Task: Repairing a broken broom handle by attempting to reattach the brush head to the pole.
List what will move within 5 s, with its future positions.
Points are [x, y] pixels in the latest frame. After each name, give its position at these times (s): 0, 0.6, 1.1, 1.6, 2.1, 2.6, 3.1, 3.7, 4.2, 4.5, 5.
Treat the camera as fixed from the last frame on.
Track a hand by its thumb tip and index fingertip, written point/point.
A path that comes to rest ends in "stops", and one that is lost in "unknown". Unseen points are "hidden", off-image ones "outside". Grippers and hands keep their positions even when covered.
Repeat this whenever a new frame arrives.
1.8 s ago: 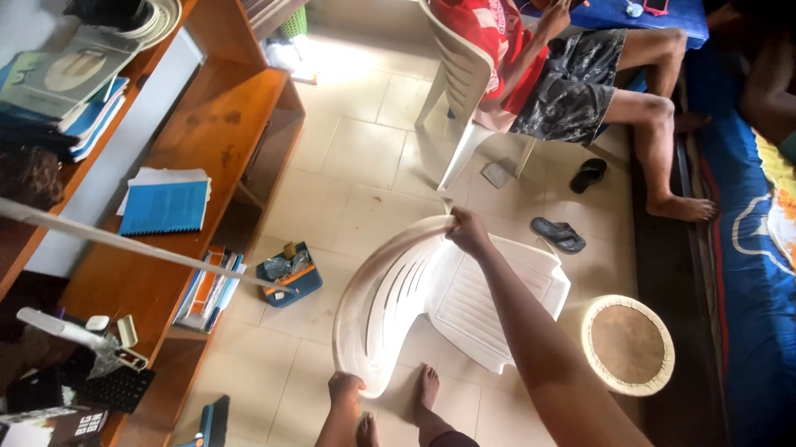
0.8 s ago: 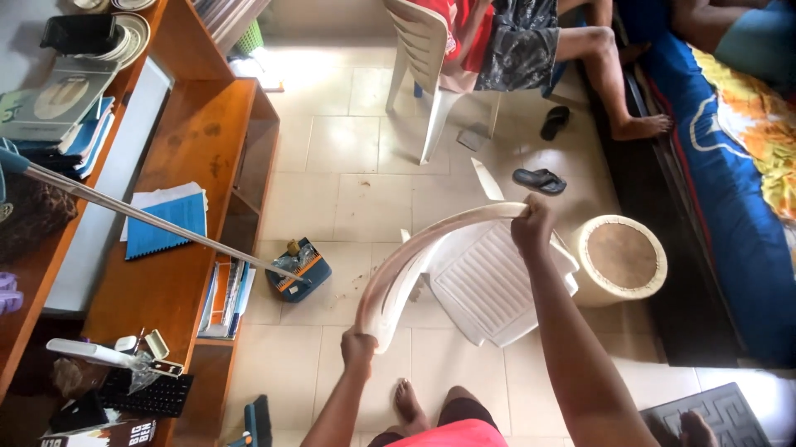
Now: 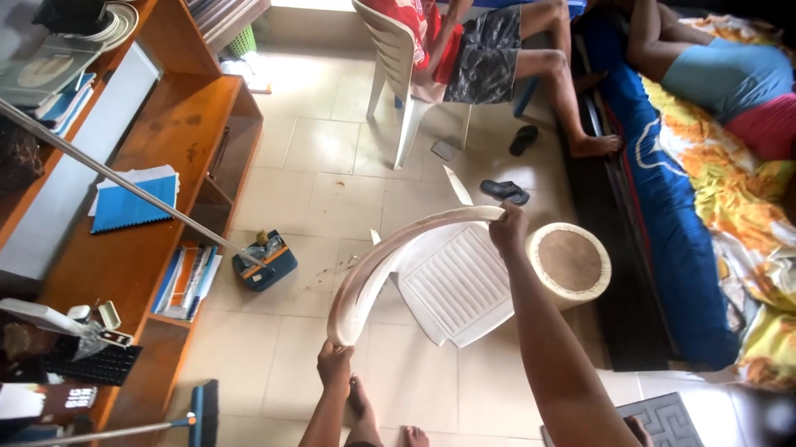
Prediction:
white plastic chair: [429, 267] [432, 280] [421, 294] [371, 361] outside outside outside outside outside outside outside
left hand: [353, 348]/[346, 340] [365, 349]/[354, 347] [345, 364]/[337, 358] [248, 443]/[238, 436] outside outside outside outside outside outside outside
right hand: [495, 215]/[491, 216] [510, 230]/[507, 223] [487, 236]/[482, 222] [435, 260]/[430, 239] [333, 354]/[315, 341] outside outside outside outside outside outside

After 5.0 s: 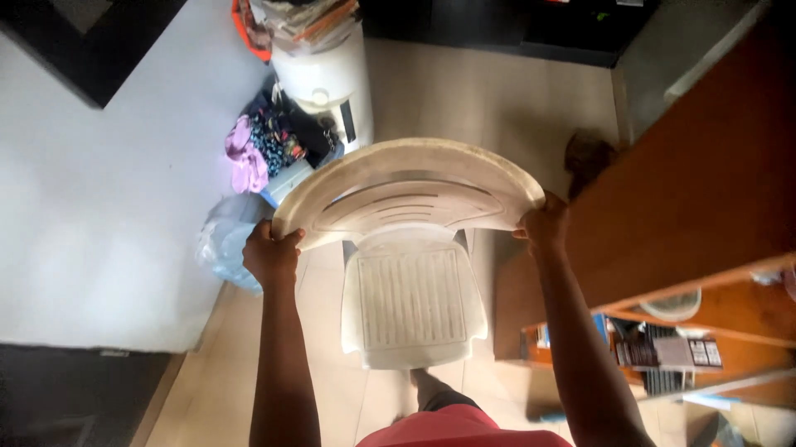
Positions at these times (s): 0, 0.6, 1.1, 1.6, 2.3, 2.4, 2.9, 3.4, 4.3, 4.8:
white plastic chair: [409, 245] [404, 171] [401, 152] [405, 137] [407, 156] [406, 155] [393, 163] [410, 153] [395, 115] [395, 115]
left hand: [304, 231]/[286, 231] [312, 183]/[298, 187] [316, 143]/[309, 155] [337, 108]/[321, 115] [353, 130]/[337, 125] [354, 137]/[339, 129] [350, 149]/[337, 144] [405, 148]/[395, 138] [492, 120]/[494, 97] [543, 181]/[561, 151]
right hand: [524, 218]/[533, 193] [485, 130]/[503, 142] [475, 110]/[492, 123] [478, 103]/[495, 117] [467, 132]/[476, 141] [459, 134]/[475, 126] [442, 155]/[465, 133] [450, 174]/[458, 160] [500, 105]/[501, 99] [540, 160]/[546, 150]

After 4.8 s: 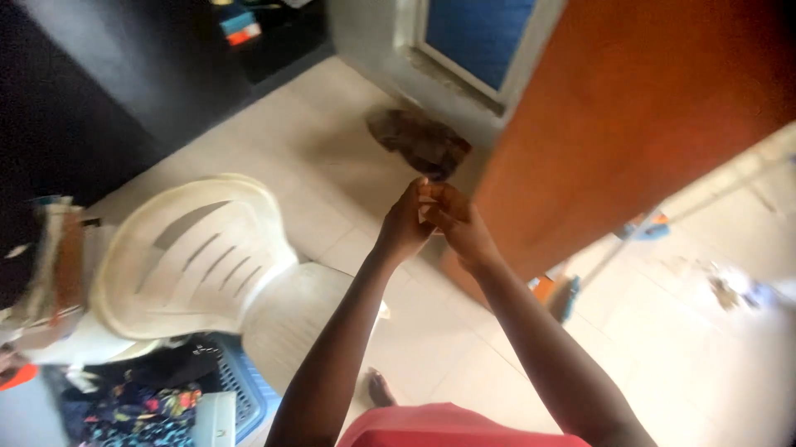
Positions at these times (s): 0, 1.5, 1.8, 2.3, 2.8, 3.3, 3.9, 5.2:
blue broom with metal pole: [647, 226] [647, 226] [647, 226] [647, 226] [647, 226] [647, 226] [647, 226] outside
left hand: [442, 217]/[427, 178] [766, 396]/[753, 358] [778, 379]/[766, 348] outside outside outside [747, 216]/[684, 194] outside
right hand: [427, 208]/[420, 193] outside outside outside outside outside [772, 262]/[764, 255] outside

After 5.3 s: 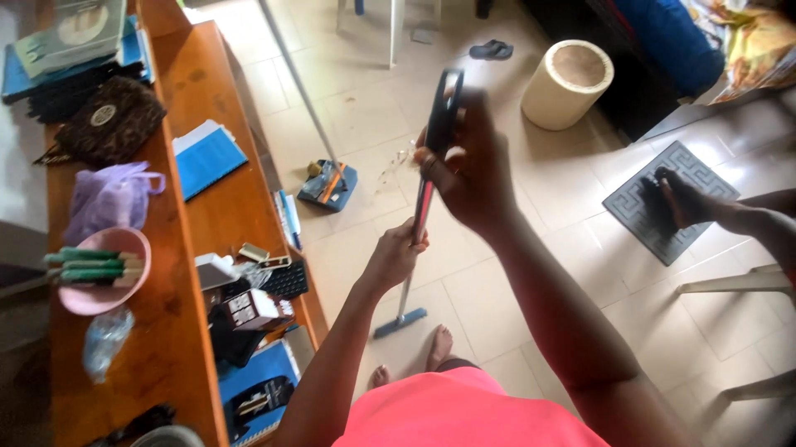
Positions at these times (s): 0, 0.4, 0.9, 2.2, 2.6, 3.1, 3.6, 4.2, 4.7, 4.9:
blue broom with metal pole: [420, 221] [440, 172] [452, 148] [440, 224] [486, 238] [547, 203] [607, 209] [554, 161] [530, 93] [535, 70]
left hand: [421, 243]/[420, 239] [425, 194]/[429, 188] [432, 181]/[435, 172] [443, 230]/[446, 220] [471, 263]/[472, 254] [504, 211]/[505, 205] [538, 229]/[538, 222] [509, 185]/[511, 181] [494, 135]/[492, 128] [502, 132]/[498, 128]
right hand: [418, 146]/[439, 101] [438, 151]/[458, 127] [460, 111]/[489, 74] [450, 197]/[482, 171] [506, 167]/[533, 141] [557, 194]/[584, 167] [654, 152]/[694, 113] [581, 139]/[603, 113] [560, 70]/[579, 40] [576, 10]/outside

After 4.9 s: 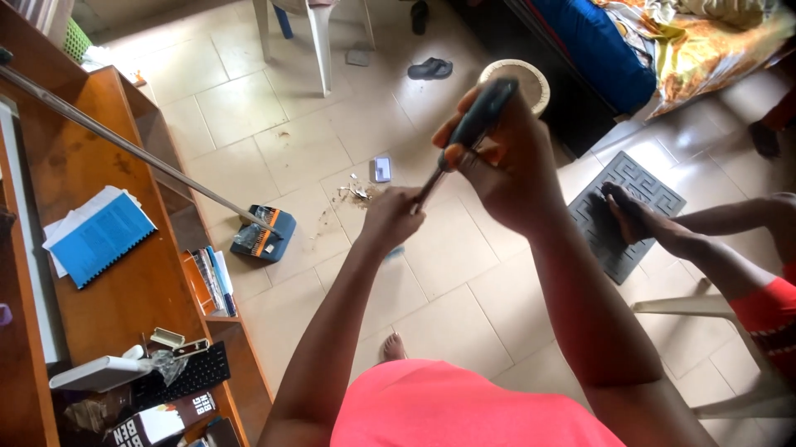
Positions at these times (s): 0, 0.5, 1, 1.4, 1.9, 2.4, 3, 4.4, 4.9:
blue broom with metal pole: [423, 192] [409, 166] [414, 138] [454, 123] [464, 118] [460, 107] [500, 90] [453, 86] [416, 94]
left hand: [420, 214]/[416, 210] [407, 191]/[406, 190] [404, 158]/[406, 155] [436, 163]/[435, 160] [445, 153]/[450, 150] [433, 132]/[438, 134] [465, 136]/[469, 135] [428, 134]/[434, 134] [399, 121]/[402, 124]
right hand: [450, 143]/[462, 108] [416, 116]/[429, 95] [437, 104]/[450, 83] [486, 32]/outside [495, 55]/[509, 28] [500, 59]/[516, 37] outside [480, 10]/outside [429, 59]/[441, 34]

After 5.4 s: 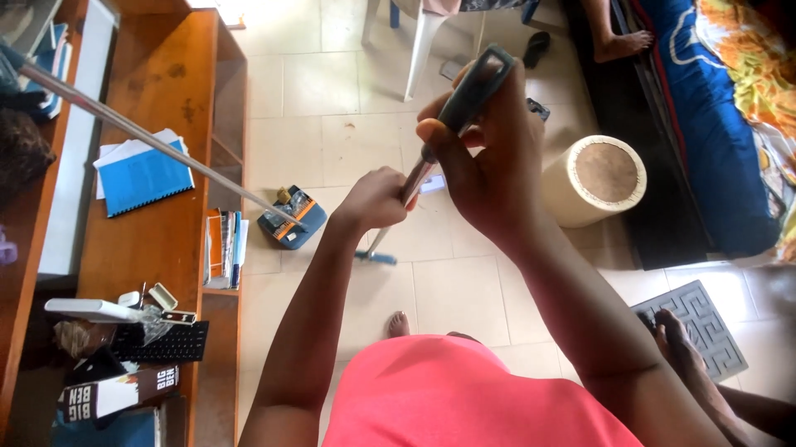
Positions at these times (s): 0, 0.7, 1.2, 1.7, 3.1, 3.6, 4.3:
blue broom with metal pole: [413, 184] [377, 184] [404, 189] [384, 191] [392, 239] [410, 248] [315, 267]
left hand: [395, 206]/[401, 211] [386, 190]/[381, 194] [399, 205]/[402, 209] [390, 200]/[388, 197] [401, 214]/[380, 201] [394, 256]/[399, 259] [353, 251]/[329, 228]
right hand: [419, 119]/[456, 94] [360, 181]/[379, 161] [396, 141]/[430, 107] [378, 195]/[394, 165] [427, 260]/[432, 226] [423, 224]/[438, 180] [318, 315]/[310, 281]

